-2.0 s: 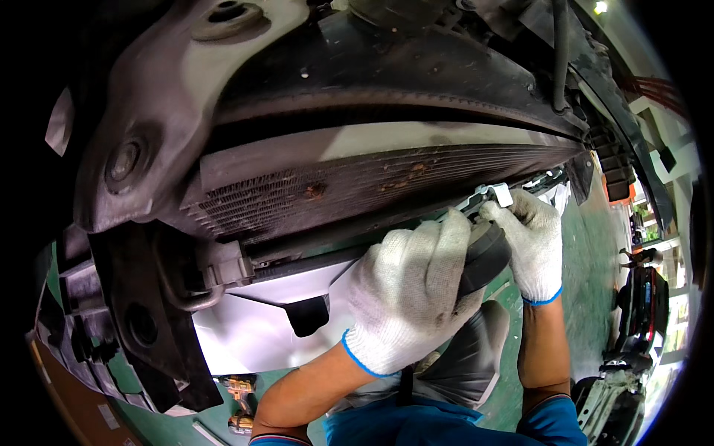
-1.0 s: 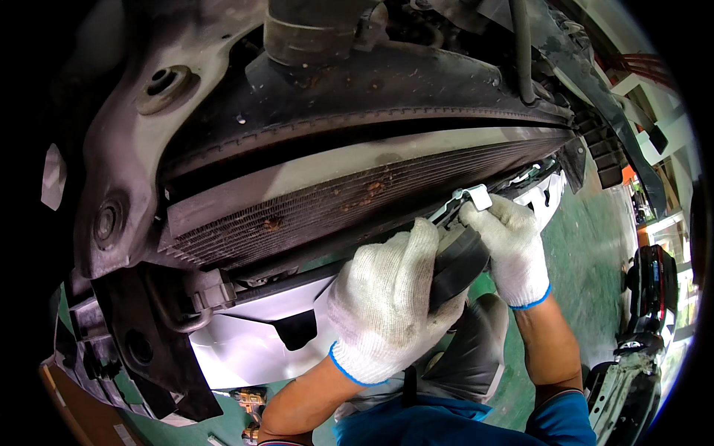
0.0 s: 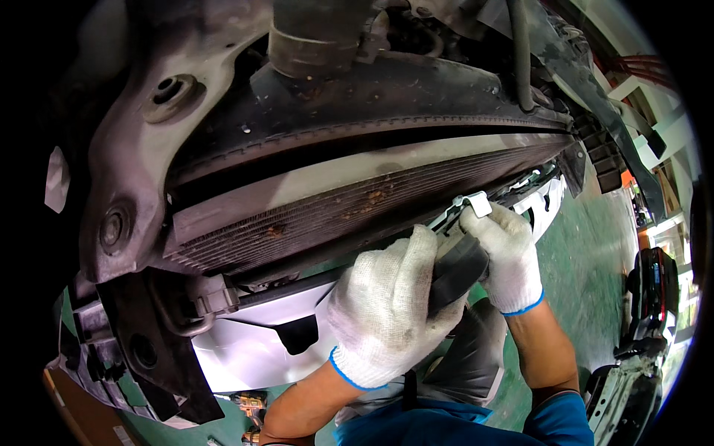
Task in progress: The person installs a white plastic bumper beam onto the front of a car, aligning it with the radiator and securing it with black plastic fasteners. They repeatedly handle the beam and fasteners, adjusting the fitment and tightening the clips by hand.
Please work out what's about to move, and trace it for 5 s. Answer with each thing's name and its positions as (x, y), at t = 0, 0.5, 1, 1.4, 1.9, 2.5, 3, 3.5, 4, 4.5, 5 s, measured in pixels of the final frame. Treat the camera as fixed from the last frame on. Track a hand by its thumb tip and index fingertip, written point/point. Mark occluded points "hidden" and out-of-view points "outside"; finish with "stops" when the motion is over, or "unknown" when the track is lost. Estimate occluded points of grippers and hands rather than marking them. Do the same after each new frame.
black snail-shaped car horn with metal tab: (457, 270) (456, 268) (445, 267) (415, 265) (400, 267) (372, 238) (403, 253) (404, 274) (400, 275) (386, 279) (380, 256)
black wiring harness with connector: hidden hidden hidden hidden (470, 274) (381, 263) (381, 274) (397, 284) (396, 288) (394, 291) (389, 278)
left hand: (449, 294)/(433, 224) (450, 294)/(433, 223) (448, 291)/(424, 225) (414, 284)/(381, 225) (414, 276)/(360, 223) (392, 254)/(357, 204) (422, 263)/(371, 200) (420, 307)/(344, 227) (419, 309)/(336, 226) (402, 293)/(334, 225) (396, 271)/(334, 205)
right hand: (468, 210)/(456, 227) (474, 208)/(457, 226) (468, 215)/(453, 238) (444, 207)/(435, 231) (506, 250)/(489, 260) (407, 282)/(405, 256) (401, 288)/(394, 269) (404, 295)/(397, 275) (399, 301)/(389, 279) (403, 304)/(391, 279) (399, 289)/(391, 267)

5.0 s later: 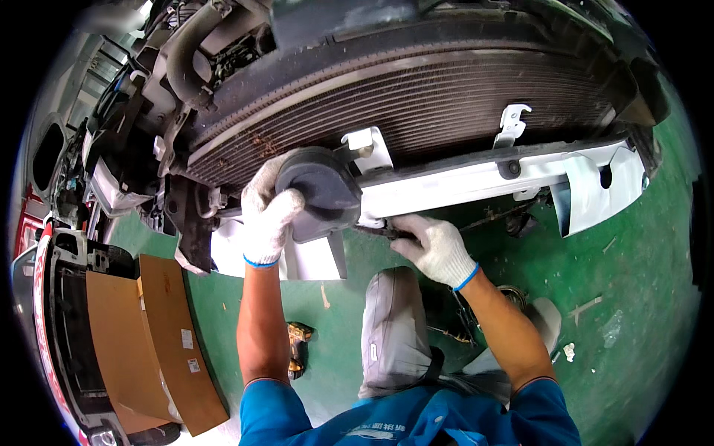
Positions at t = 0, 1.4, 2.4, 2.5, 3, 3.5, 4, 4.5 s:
black wiring harness with connector: (393, 233) (405, 210) (404, 236) (402, 234) (416, 234) (392, 223) (434, 208) (448, 200)
black round car horn: (521, 223) (521, 223) (521, 223) (521, 223) (521, 223) (521, 223) (521, 223) (507, 229)
left hand: (302, 196)/(298, 156) (302, 191)/(302, 155) (282, 196)/(280, 158) (285, 197)/(282, 159) (294, 193)/(294, 158) (312, 195)/(305, 148) (255, 263)/(232, 217) (425, 218)/(420, 202)
right hand: (394, 244)/(395, 223) (409, 223)/(408, 200) (418, 251)/(418, 223) (417, 251)/(418, 223) (428, 252)/(428, 226) (406, 245)/(405, 218) (493, 237)/(494, 225) (539, 192)/(533, 186)

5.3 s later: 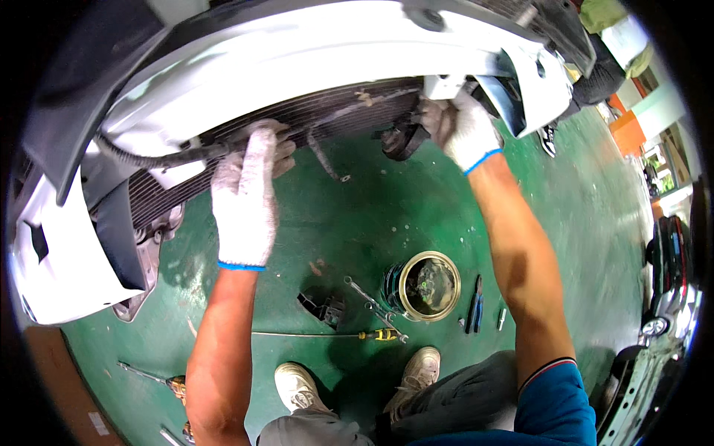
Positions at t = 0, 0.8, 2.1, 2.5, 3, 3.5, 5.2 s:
black snail-shaped car horn with metal tab: (73, 95) (73, 95) (132, 67) (139, 60) (134, 69) (121, 77) (97, 85)
black wiring harness with connector: (307, 126) (312, 99) (228, 148) stops
black round car horn: (403, 140) (446, 151) hidden hidden (442, 160) stops
left hand: (261, 134)/(275, 131) (235, 132)/(244, 115) unknown
right hand: (445, 87)/(430, 81) (449, 63)/(437, 49) outside outside outside (167, 0)/outside outside

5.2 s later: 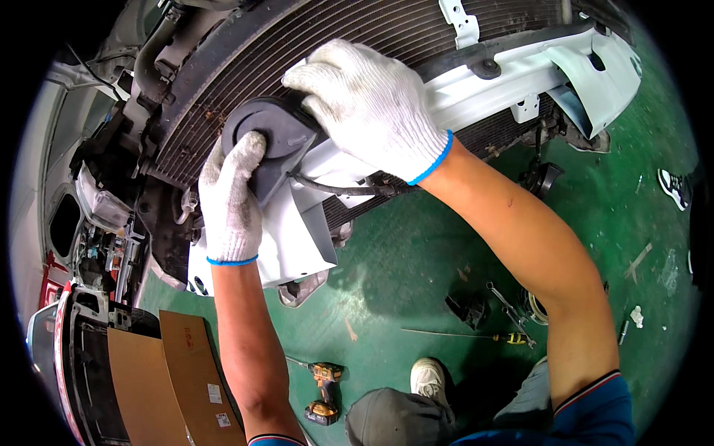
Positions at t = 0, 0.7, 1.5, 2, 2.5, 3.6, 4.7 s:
black snail-shaped car horn with metal tab: (271, 142) (271, 145) (253, 158) (380, 265) (415, 314) (403, 310) (413, 305)
black wiring harness with connector: (390, 191) (390, 191) (390, 191) (516, 225) (518, 212) (487, 221) (483, 228)
left hand: (254, 141)/(259, 121) (244, 142)/(251, 124) (228, 165)/(232, 140) (347, 286)/(350, 226) (366, 282)/(386, 273) (376, 316)/(374, 284) (429, 320)/(419, 288)
right hand: (310, 95)/(299, 84) (316, 104)/(308, 87) (418, 139)/(393, 130) (493, 340)/(478, 335) (477, 295)/(475, 255) (500, 276)/(493, 269) (449, 302)/(445, 282)

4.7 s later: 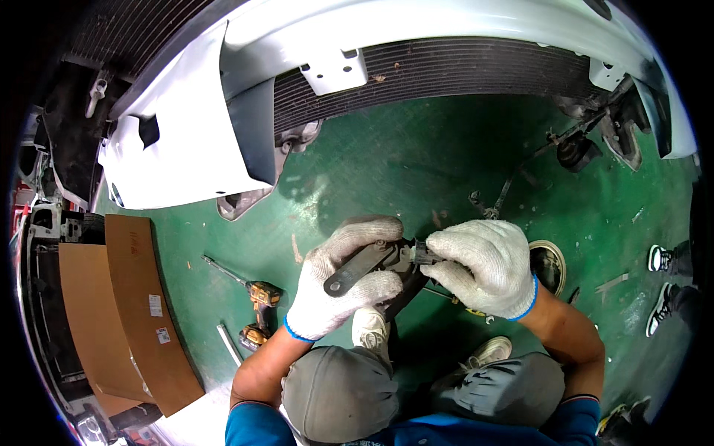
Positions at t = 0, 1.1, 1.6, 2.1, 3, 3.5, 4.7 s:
black snail-shaped car horn with metal tab: (385, 271) (383, 301) (387, 296) (362, 263) (344, 247) stops
black wiring harness with connector: (508, 187) (518, 202) (506, 199) (512, 186) (531, 162) (543, 149) (434, 112)
left hand: (399, 287)/(392, 234) (399, 316)/(409, 273) (401, 328)/(406, 270) (377, 280)/(369, 240) (345, 229)/(331, 221) (433, 223)/(430, 178) (328, 167)/(327, 150)
right hand: (429, 266)/(435, 242) (439, 287)/(434, 285) (444, 299)/(443, 300) (489, 249)/(477, 244) (415, 246)/(418, 231) (432, 251)/(435, 203) (454, 135)/(451, 139)

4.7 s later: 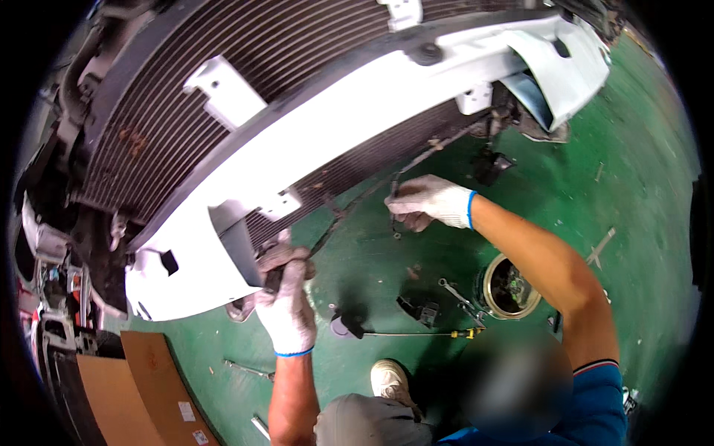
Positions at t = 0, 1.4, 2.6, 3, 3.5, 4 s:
black wiring harness with connector: (363, 197) (322, 184) hidden hidden hidden hidden
left hand: (298, 265)/(294, 254) (205, 155)/(212, 134) (263, 186)/(251, 180) (269, 180)/(266, 178) (281, 178)/(271, 176) (270, 173)/(274, 175)
right hand: (390, 204)/(392, 206) (326, 155)/(324, 137) (326, 198)/(305, 176) (359, 161)/(346, 162) (380, 168)/(359, 149) (388, 171)/(351, 153)

